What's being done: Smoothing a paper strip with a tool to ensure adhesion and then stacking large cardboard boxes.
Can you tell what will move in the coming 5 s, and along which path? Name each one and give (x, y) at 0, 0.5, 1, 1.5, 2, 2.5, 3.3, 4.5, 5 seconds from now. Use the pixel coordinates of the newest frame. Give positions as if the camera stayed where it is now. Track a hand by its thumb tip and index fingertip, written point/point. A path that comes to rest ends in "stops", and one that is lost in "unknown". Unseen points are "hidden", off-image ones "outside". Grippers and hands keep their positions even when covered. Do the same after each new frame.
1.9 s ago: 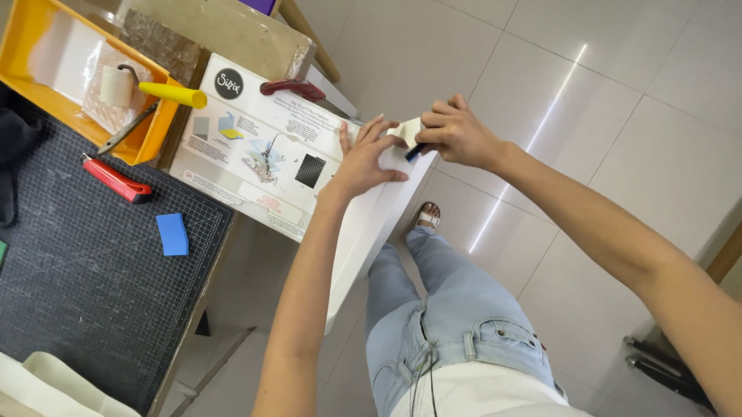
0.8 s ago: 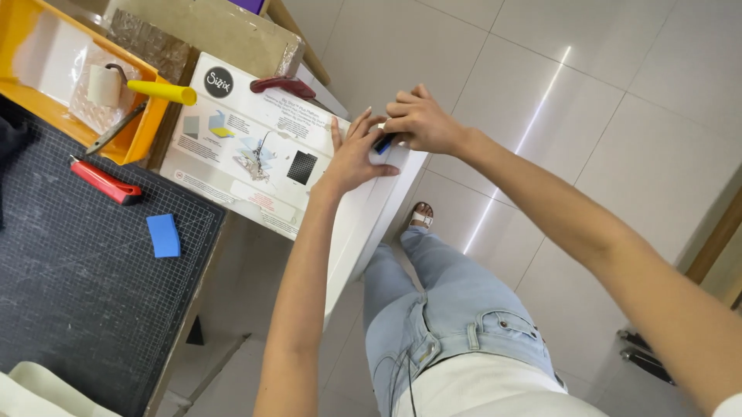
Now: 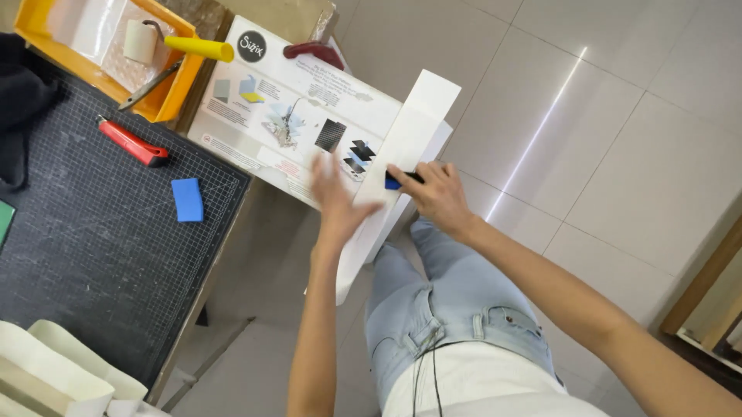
blue and black squeegee: (398, 180) (414, 157) (424, 132) (370, 232) (361, 237) (364, 216) (360, 227) hidden (421, 190)
cardboard box wrapped in white paper strip: (388, 180) (386, 181) (400, 157) (399, 152) (401, 152) (401, 156) (405, 143) (432, 175) (416, 185)
left hand: (382, 205)/(332, 151) (350, 283)/(326, 230) (359, 248)/(301, 212) (366, 244)/(315, 213) (368, 244)/(318, 212) (368, 240)/(301, 216) (367, 232)/(306, 210) (457, 67)/(450, 73) (442, 168)/(416, 132)
right hand: (401, 188)/(389, 167) (413, 166)/(420, 140) (430, 142)/(430, 114) (377, 236)/(362, 224) (364, 244)/(353, 229) (371, 214)/(350, 213) (364, 236)/(359, 216) (415, 209)/(410, 200) (421, 174)/(421, 162)

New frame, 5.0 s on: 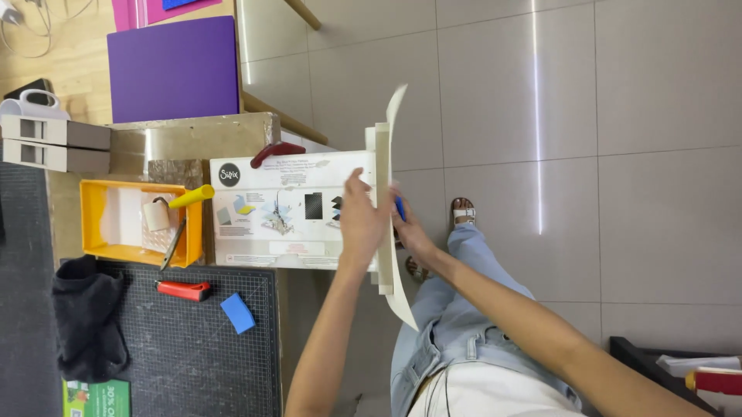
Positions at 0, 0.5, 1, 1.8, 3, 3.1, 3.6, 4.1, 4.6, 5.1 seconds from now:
blue and black squeegee: (400, 208) (404, 207) (407, 206) hidden (389, 237) (389, 183) (382, 128) (381, 201) (374, 255) (374, 191)
cardboard box wrapped in white paper strip: (387, 208) (391, 190) (387, 193) (383, 198) (385, 202) (383, 203) (379, 198) (374, 202) stops
left hand: (391, 186)/(358, 169) (372, 324)/(362, 263) (375, 203)/(366, 208) (433, 185)/(417, 154) (374, 220)/(374, 194) (375, 223)/(374, 196) (370, 217)/(366, 192) (356, 220)/(344, 198) (340, 238)/(313, 226) (387, 283)/(381, 283)
right hand: (389, 197)/(390, 187) (389, 204)/(396, 197) (384, 206)/(404, 198) (382, 211)/(408, 195) (389, 241)/(389, 230) (384, 188)/(392, 174) (384, 135)/(381, 115) (389, 208)/(378, 192) (382, 263)/(368, 250) (384, 196)/(372, 183)

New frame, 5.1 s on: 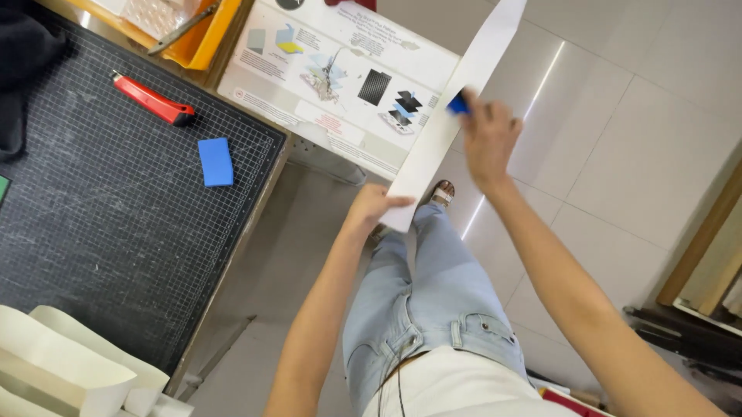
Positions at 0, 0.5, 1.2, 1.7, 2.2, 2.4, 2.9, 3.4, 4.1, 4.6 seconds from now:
blue and black squeegee: (459, 103) (419, 161) (430, 137) (456, 105) (433, 121) (411, 163) (466, 74) (409, 181) (409, 177) (419, 159)
cardboard box wrapped in white paper strip: (450, 116) (454, 108) (455, 94) (455, 104) (458, 100) (455, 96) (457, 105) (459, 96) (462, 90) (461, 97)
left hand: (416, 205)/(403, 205) (418, 198)/(408, 196) (416, 197)/(406, 196) (419, 196)/(408, 198) (420, 193)/(409, 195) (421, 192)/(411, 194) (420, 194)/(396, 188) stops
right hand: (463, 114)/(466, 92) (426, 171)/(425, 161) (439, 142)/(438, 127) (462, 113)/(456, 92) (436, 125)/(420, 117) (411, 165)/(400, 159) (476, 85)/(476, 70) (424, 183)/(408, 165) (434, 178)/(407, 165) (446, 165)/(425, 159)

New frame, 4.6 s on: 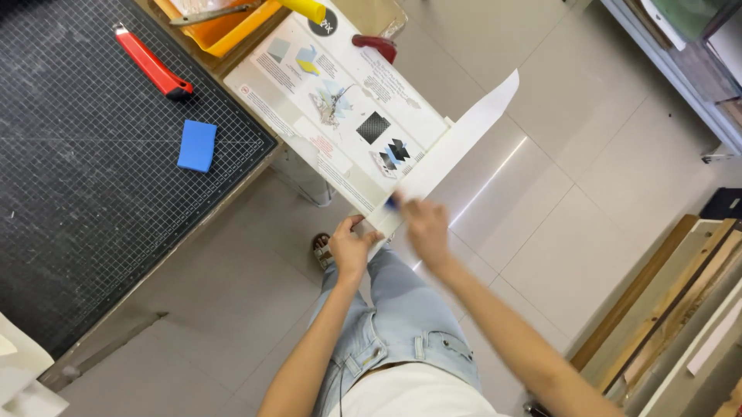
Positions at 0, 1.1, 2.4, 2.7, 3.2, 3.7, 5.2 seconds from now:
blue and black squeegee: (393, 202) (386, 210) (385, 221) (483, 110) (375, 246) (500, 170) (456, 165)
cardboard box wrapped in white paper strip: (443, 160) (434, 164) (431, 164) (430, 164) (421, 182) (427, 190) (399, 207)
left hand: (382, 232)/(362, 217) (374, 247)/(367, 254) (390, 235)/(342, 223) (386, 238)/(336, 223) (469, 184)/(496, 176) (453, 171)/(477, 139) (457, 136)/(471, 145)
right hand: (416, 214)/(398, 204) (388, 216)/(385, 192) (392, 228)/(377, 210) (483, 117)/(492, 94) (387, 226)/(394, 235) (490, 148)/(496, 128) (460, 179)/(455, 172)

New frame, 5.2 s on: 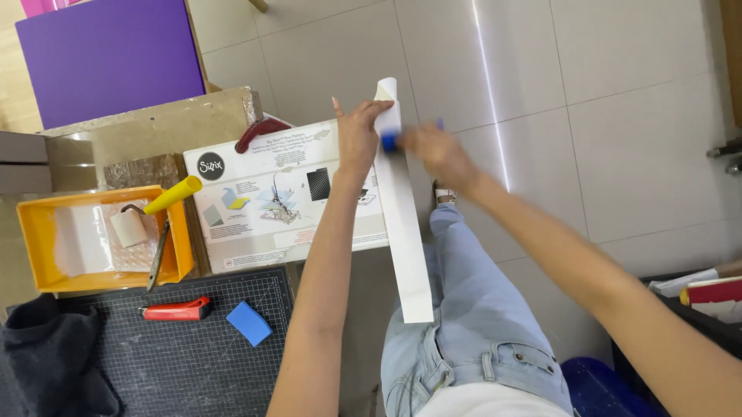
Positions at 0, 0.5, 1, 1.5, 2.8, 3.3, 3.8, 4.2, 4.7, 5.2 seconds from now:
blue and black squeegee: (397, 140) (383, 125) (395, 170) (396, 262) (393, 97) (375, 90) (393, 115) (368, 100) (379, 166) (389, 210)
cardboard box wrapped in white paper strip: (401, 208) (399, 205) (402, 213) (397, 206) (420, 195) (417, 192) (422, 201) (420, 197) (418, 184) (400, 151)
left hand: (375, 110)/(393, 103) (363, 119)/(392, 104) (361, 123)/(393, 105) (346, 166)/(332, 138) (397, 103)/(383, 78) (377, 101)/(364, 74) (400, 121)/(385, 98) (378, 105)/(352, 87) (389, 169)/(362, 155) (399, 215)/(374, 198)
right hand: (412, 145)/(403, 144) (397, 131)/(386, 135) (407, 181)/(395, 180) (416, 262)/(401, 262) (406, 179)/(415, 127) (413, 181)/(415, 135) (415, 183)/(419, 138) (409, 177)/(416, 138) (401, 168)/(410, 124) (392, 134)/(402, 101)

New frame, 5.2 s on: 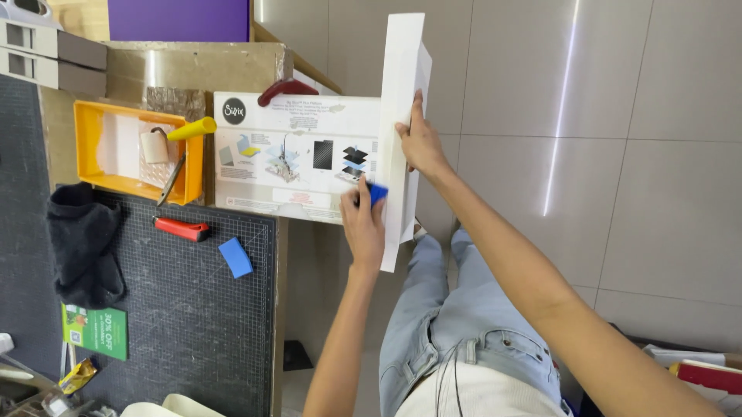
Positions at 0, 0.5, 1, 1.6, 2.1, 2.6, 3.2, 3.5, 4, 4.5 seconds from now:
blue and black squeegee: (373, 193) (371, 189) (417, 214) (414, 213) (412, 213) (424, 120) (432, 28) (434, 11) (442, 52) (383, 225)
left hand: (382, 201)/(363, 178) (376, 180)/(377, 161) (403, 163)/(416, 135) (402, 157)/(414, 132) (395, 153)/(404, 129) (381, 150)/(387, 121) (406, 148)/(399, 121) (406, 147)/(400, 122) (403, 204)/(396, 174) (398, 240)/(368, 196)
right hand: (398, 122)/(417, 92) (394, 189)/(381, 169) (410, 222)/(412, 224) (407, 222)/(410, 223) (405, 224)/(410, 230) (418, 130)/(422, 140) (425, 37)/(428, 51) (427, 20)/(430, 32) (461, 59)/(452, 18) (391, 228)/(375, 220)

